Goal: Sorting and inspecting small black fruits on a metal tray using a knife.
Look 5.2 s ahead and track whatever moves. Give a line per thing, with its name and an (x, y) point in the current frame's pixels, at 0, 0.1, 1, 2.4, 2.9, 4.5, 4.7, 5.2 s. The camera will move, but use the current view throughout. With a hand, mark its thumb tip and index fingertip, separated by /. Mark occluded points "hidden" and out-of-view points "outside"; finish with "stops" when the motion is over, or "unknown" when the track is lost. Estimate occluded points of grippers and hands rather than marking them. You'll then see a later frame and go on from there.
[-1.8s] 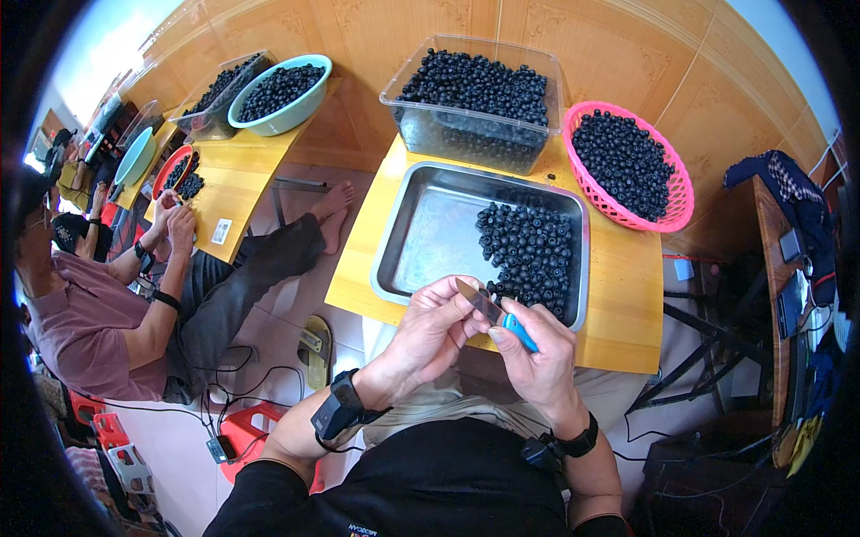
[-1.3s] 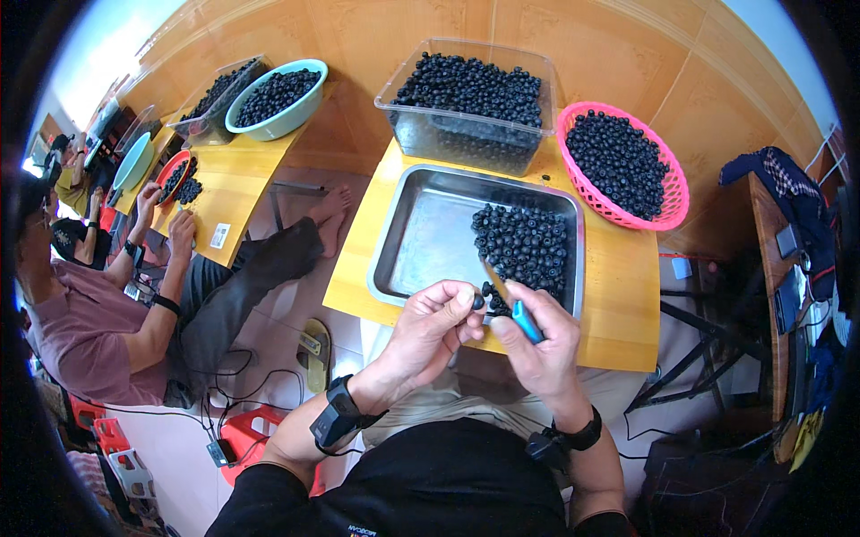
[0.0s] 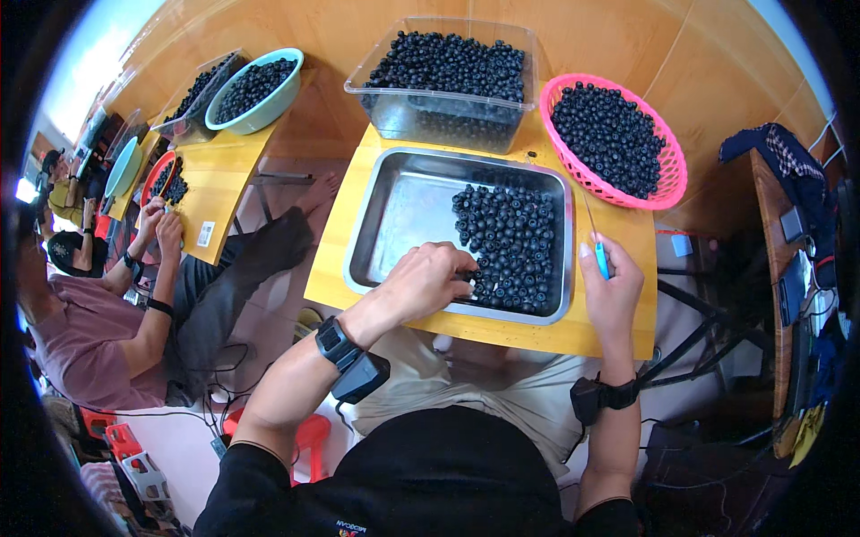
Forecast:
small knife with blue handle: (597, 242) (593, 247) (551, 279) (493, 299) (508, 282) (478, 319) (575, 244) (615, 211)
small black fruit: hidden hidden (477, 264) (481, 276) (467, 284) hidden hidden hidden
left hand: (467, 287)/(468, 270) (465, 284)/(467, 268) (476, 272)/(483, 255) (460, 281)/(470, 269) (448, 287)/(460, 277) (461, 318)/(475, 306) (461, 308)/(464, 298) (474, 296)/(471, 275)
right hand: (583, 250)/(593, 237) (580, 257)/(590, 244) (537, 292)/(547, 276) (488, 313)/(500, 285) (506, 304)/(514, 277) (467, 333)/(475, 306) (554, 252)/(567, 234) (603, 222)/(613, 212)

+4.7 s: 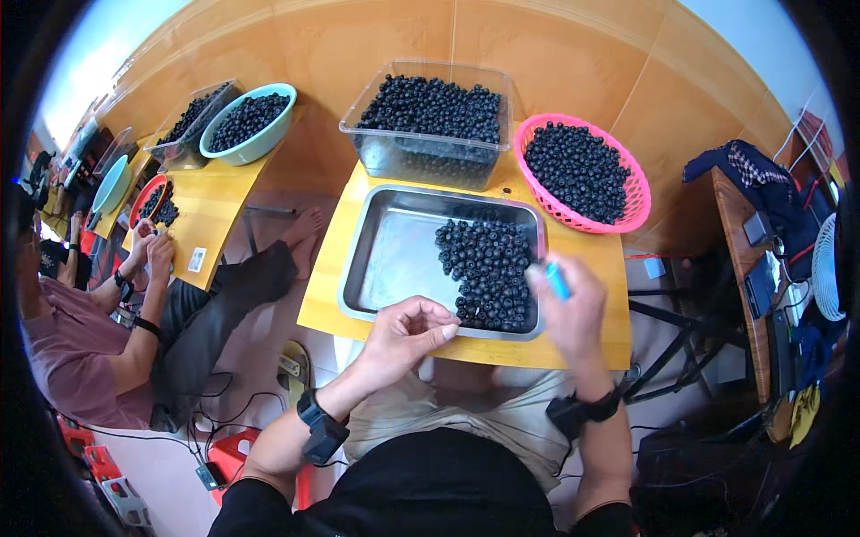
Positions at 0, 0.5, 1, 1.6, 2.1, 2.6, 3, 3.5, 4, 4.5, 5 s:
small knife with blue handle: (550, 266) (585, 237) (570, 283) (548, 296) (520, 309) (504, 314) (489, 318) (486, 322) (484, 325) (530, 297) (474, 327)
small black fruit: hidden hidden hidden (468, 293) (473, 283) (468, 285) (470, 291) (467, 297) (466, 301) (453, 309) hidden
left hand: (449, 327)/(451, 319) (459, 319)/(455, 301) (462, 311)/(461, 295) (465, 301)/(466, 294) (465, 284)/(470, 278) (454, 286)/(466, 282) (451, 293)/(466, 285) (450, 299)/(464, 290) (449, 305)/(461, 297) (442, 302)/(455, 305) (453, 323)/(462, 314)
right hand: (531, 275)/(542, 258) (575, 247)/(583, 239) (557, 291)/(563, 282) (536, 306)/(543, 295) (509, 322)/(517, 306) (494, 327)/(503, 308) (483, 331)/(496, 307) (477, 335)/(496, 312) (476, 337)/(494, 313) (519, 309)/(523, 302) (461, 336)/(472, 304)

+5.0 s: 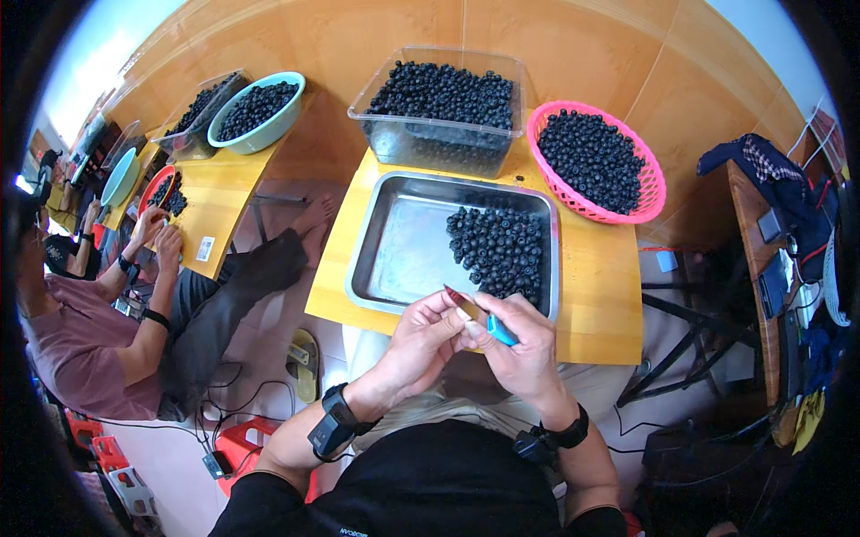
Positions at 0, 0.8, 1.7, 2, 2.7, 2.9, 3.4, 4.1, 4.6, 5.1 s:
small knife with blue handle: (482, 318) (610, 205) (596, 238) (610, 245) (585, 281) (589, 289) (574, 291) (567, 294) (554, 297) (549, 300)
left hand: (461, 314)/(471, 304) outside unknown
right hand: (469, 328)/(481, 295) (599, 212)/(609, 201) (581, 245)/(585, 235) (590, 255)/(590, 246) (572, 295)/(579, 281) (581, 302)/(584, 290) (569, 303)/(574, 291) (561, 305)/(563, 296) (552, 309)/(554, 297) (548, 311)/(551, 296)

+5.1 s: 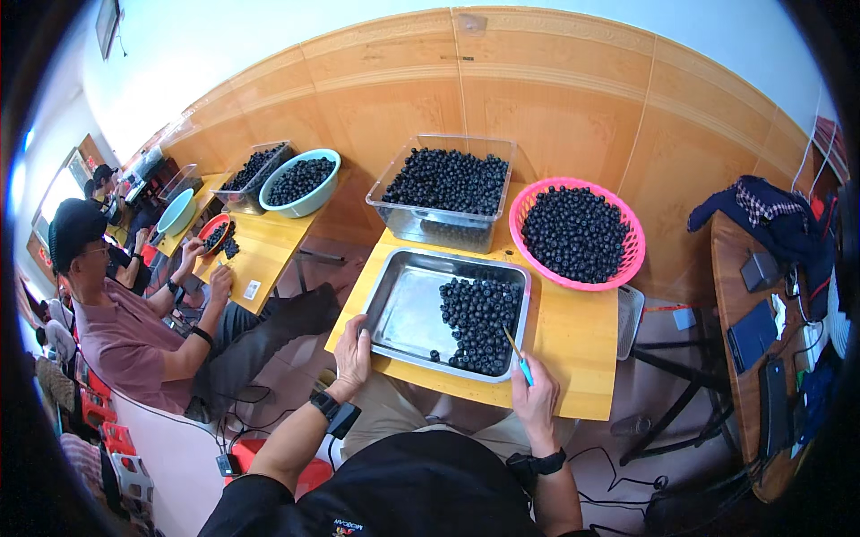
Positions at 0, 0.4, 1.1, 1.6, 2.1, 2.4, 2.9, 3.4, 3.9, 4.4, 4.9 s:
small knife with blue handle: (520, 357) (519, 357) (523, 359) (528, 362) (537, 360) (534, 360) (533, 361) (533, 361) (535, 359) (536, 359) (542, 358)
left hand: (364, 332)/(362, 316) (365, 334)/(362, 318) (369, 338)/(367, 322) (371, 340)/(368, 322) (378, 342)/(372, 325) (386, 338)/(378, 331) (452, 359)/(455, 337) (454, 352)/(457, 345) (472, 356)/(467, 347) (468, 353)/(469, 343) (461, 329)/(466, 322)

